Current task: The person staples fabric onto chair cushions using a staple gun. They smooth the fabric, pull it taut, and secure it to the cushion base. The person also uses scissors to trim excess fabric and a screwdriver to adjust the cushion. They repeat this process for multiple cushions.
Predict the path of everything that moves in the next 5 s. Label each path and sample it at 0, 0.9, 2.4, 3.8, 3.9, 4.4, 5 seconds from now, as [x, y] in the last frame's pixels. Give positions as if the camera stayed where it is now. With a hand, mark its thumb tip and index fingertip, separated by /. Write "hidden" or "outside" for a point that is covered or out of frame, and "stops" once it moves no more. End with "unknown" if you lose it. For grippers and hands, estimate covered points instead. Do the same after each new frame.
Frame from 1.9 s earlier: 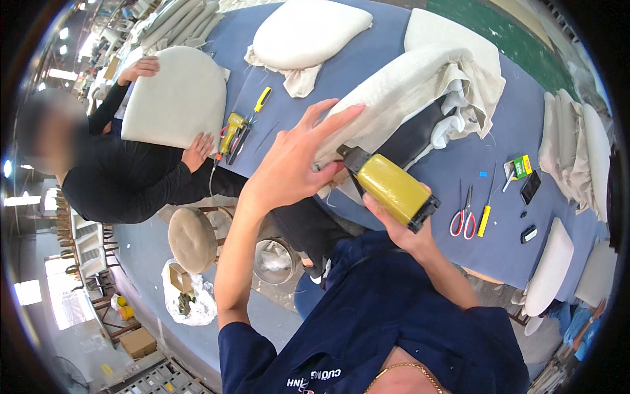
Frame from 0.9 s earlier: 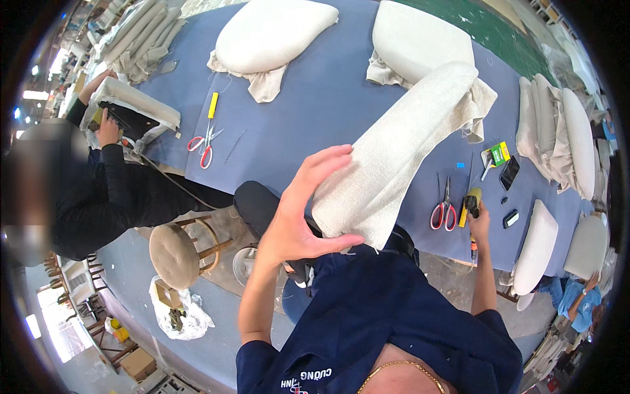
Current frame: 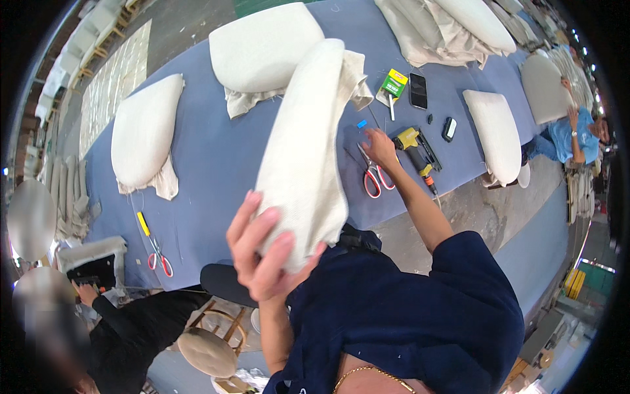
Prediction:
beige fabric-covered seat cushion with black underside: [305, 158] [237, 221] [234, 217] [238, 210] [240, 211] [233, 211] [232, 218]
thin dark metal rod tool: [351, 158] hidden [244, 269] [258, 238] [263, 239] [261, 233] [256, 238]
left hand: [320, 237]/[286, 235] [184, 260]/[188, 245] [225, 277]/[222, 261] [214, 256]/[213, 231] [216, 259]/[215, 233] [216, 247]/[210, 226] [207, 239]/[189, 217]
right hand: [363, 144]/[367, 133] [437, 139]/[429, 138] [273, 259]/[298, 255] [285, 229]/[311, 216] [292, 227]/[316, 217] [285, 223]/[309, 215] [288, 218]/[305, 216]

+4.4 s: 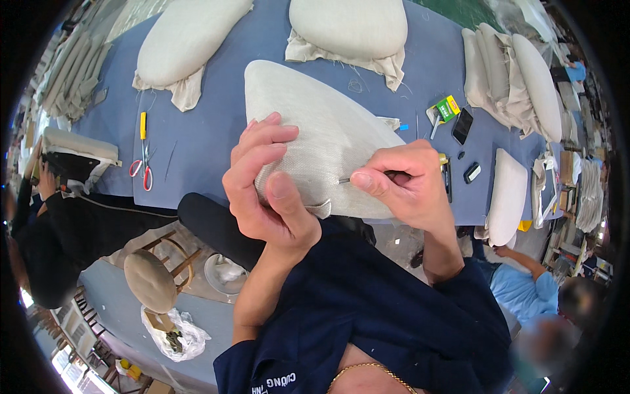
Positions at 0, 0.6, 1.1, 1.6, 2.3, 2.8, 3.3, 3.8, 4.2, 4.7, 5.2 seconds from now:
beige fabric-covered seat cushion with black underside: [320, 140] [309, 148] [291, 169] [322, 136] [326, 157] [336, 184] [312, 200] [321, 177] [231, 212] [234, 197] [202, 171]
thin dark metal rod tool: [350, 180] [352, 173] [375, 125] [401, 68] [363, 116] hidden hidden hidden hidden hidden hidden
left hand: [277, 172]/[274, 144] [264, 157]/[246, 123] [236, 174]/[251, 132] [271, 12]/[309, 16] [300, 46]/[338, 40] [392, 63]/[371, 32] [285, 97]/[209, 76] [329, 199]/[356, 169] [296, 225]/[285, 181] [272, 189]/[229, 144] [284, 122]/[261, 44]
right hand: [349, 181]/[369, 185] [348, 179]/[360, 184] [339, 111]/[346, 136] [537, 49]/[505, 85] [477, 40]/[452, 86] [490, 5]/[483, 42] [441, 54]/[419, 41] [424, 85]/[412, 74] [390, 118]/[386, 113] [380, 98]/[383, 91] [384, 180]/[391, 168]

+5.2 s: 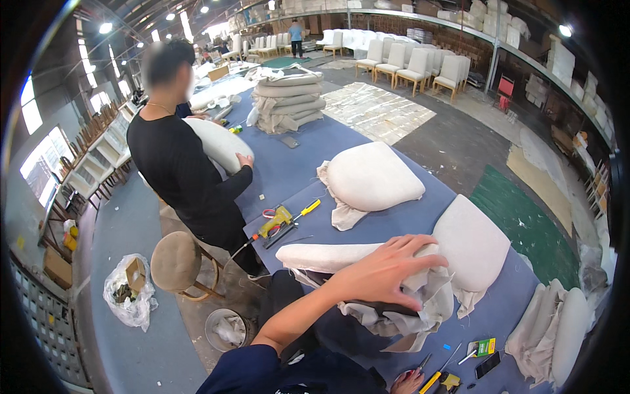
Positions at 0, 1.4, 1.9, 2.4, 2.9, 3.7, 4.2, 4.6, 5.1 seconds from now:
beige fabric-covered seat cushion with black underside: [374, 281] [384, 278] [373, 277] [368, 278] [376, 279] [379, 278] [377, 274] [376, 268] [377, 267]
red and white scissors: [411, 374] [408, 320] [394, 322] [370, 335] [376, 329] [370, 318] [371, 314] [376, 310] [372, 308]
left hand: [419, 291]/[438, 260] [377, 267]/[356, 273] [356, 267]/[336, 277] [336, 276]/[338, 272] [356, 274]/[349, 279] [357, 271]/[351, 276] [360, 268]/[355, 273] [361, 271]/[359, 274] [359, 267]/[357, 268]
right hand: [405, 373]/[417, 369] [409, 335]/[386, 328] [392, 335]/[372, 331] [372, 345]/[355, 346] [375, 337]/[359, 336] [351, 324]/[367, 323] [351, 316]/[368, 320] [358, 320]/[370, 320] [355, 312]/[369, 316]

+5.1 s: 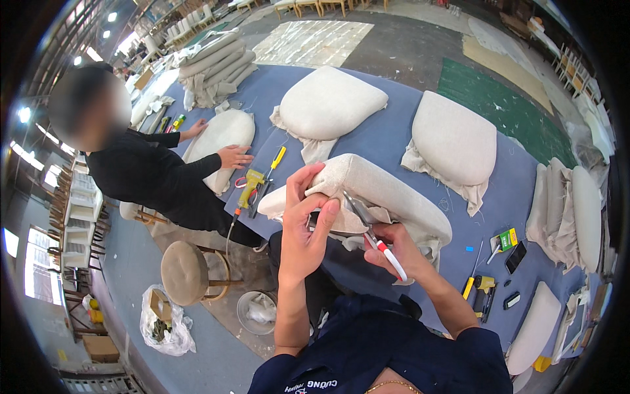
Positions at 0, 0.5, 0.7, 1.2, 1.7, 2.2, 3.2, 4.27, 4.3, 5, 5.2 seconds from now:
beige fabric-covered seat cushion with black underside: [359, 197] [360, 197] [362, 195] [371, 213] [355, 217] [341, 217] [370, 193] [355, 236] [361, 238] [398, 232] [400, 230]
red and white scissors: [376, 239] [375, 236] [403, 258] [471, 270] [459, 270] stops
small white scrap of padding: hidden [347, 202] [363, 198] [441, 224] hidden hidden [283, 307] hidden hidden hidden hidden
left hand: [338, 204]/[338, 206] [337, 204]/[338, 203] [346, 204]/[348, 199] [408, 215]/[398, 218] [393, 240]/[402, 242] [358, 221]/[368, 209] [276, 308]/[277, 306] [326, 250]/[315, 210] [328, 249]/[318, 214] [370, 260]/[364, 212] [419, 202]/[423, 173]
right hand: [358, 254]/[375, 251] [353, 244]/[370, 252] [386, 270]/[396, 268] [478, 265]/[481, 268] [462, 214]/[444, 195] [431, 199]/[422, 189] [459, 169]/[456, 157] [429, 225]/[419, 211] [431, 223]/[420, 212] [434, 228]/[439, 243] [438, 230]/[442, 244]

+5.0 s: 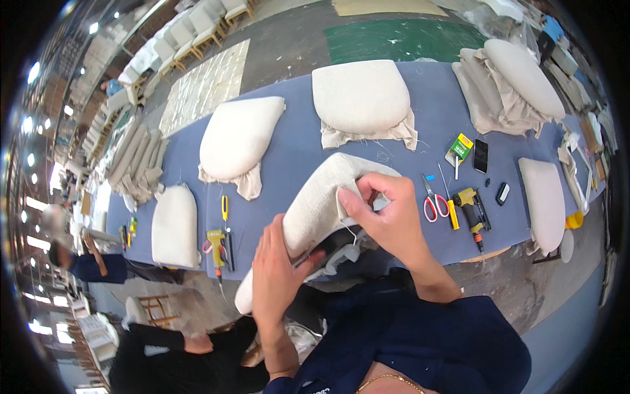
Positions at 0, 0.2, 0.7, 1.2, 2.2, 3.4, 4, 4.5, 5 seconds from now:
beige fabric-covered seat cushion with black underside: [320, 217] [312, 217] [313, 176] [291, 184] [352, 250] [370, 239] [305, 223] [280, 191] [303, 142]
left hand: [319, 253]/[285, 218] [315, 183]/[308, 155] [336, 141]/[337, 153] [324, 154]/[327, 145] [388, 161]/[379, 155] [437, 170]/[429, 167] [310, 115]/[308, 125] [282, 120]/[289, 138] [280, 120]/[290, 137]
right hand: [342, 195]/[361, 204] [347, 195]/[362, 204] [330, 169]/[350, 192] [332, 160]/[349, 184] [421, 162]/[421, 148] [448, 177]/[442, 180] [319, 126]/[317, 129] [287, 146]/[298, 167] [290, 145]/[305, 168]

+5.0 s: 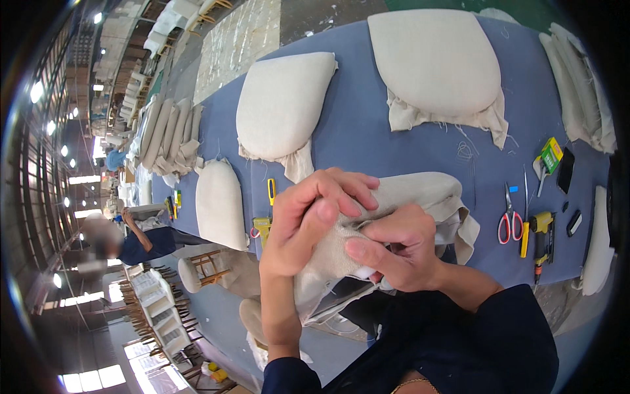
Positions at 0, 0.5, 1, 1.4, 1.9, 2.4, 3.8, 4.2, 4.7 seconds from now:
beige fabric-covered seat cushion with black underside: [374, 236] [396, 244] [392, 335] [402, 341] [420, 288] [454, 252] [420, 279] stops
yellow pneumatic staple gun: [542, 233] [542, 233] [542, 233] [542, 233] [542, 233] [542, 233] [565, 247] [546, 238] [512, 210]
left hand: [333, 208]/[351, 211] [363, 263]/[368, 230] [401, 318]/[414, 294] [399, 331]/[414, 297] [402, 320]/[421, 255] [431, 251]/[425, 205] [511, 193]/[510, 159] [503, 200]/[515, 164] [481, 197]/[490, 165]
right hand: [351, 243]/[373, 267] [372, 265]/[381, 281] [403, 325]/[428, 301] [406, 327]/[422, 318] [408, 299]/[432, 295] [431, 256]/[442, 250] [542, 260]/[542, 252] [526, 253]/[524, 258] [491, 234]/[507, 215]

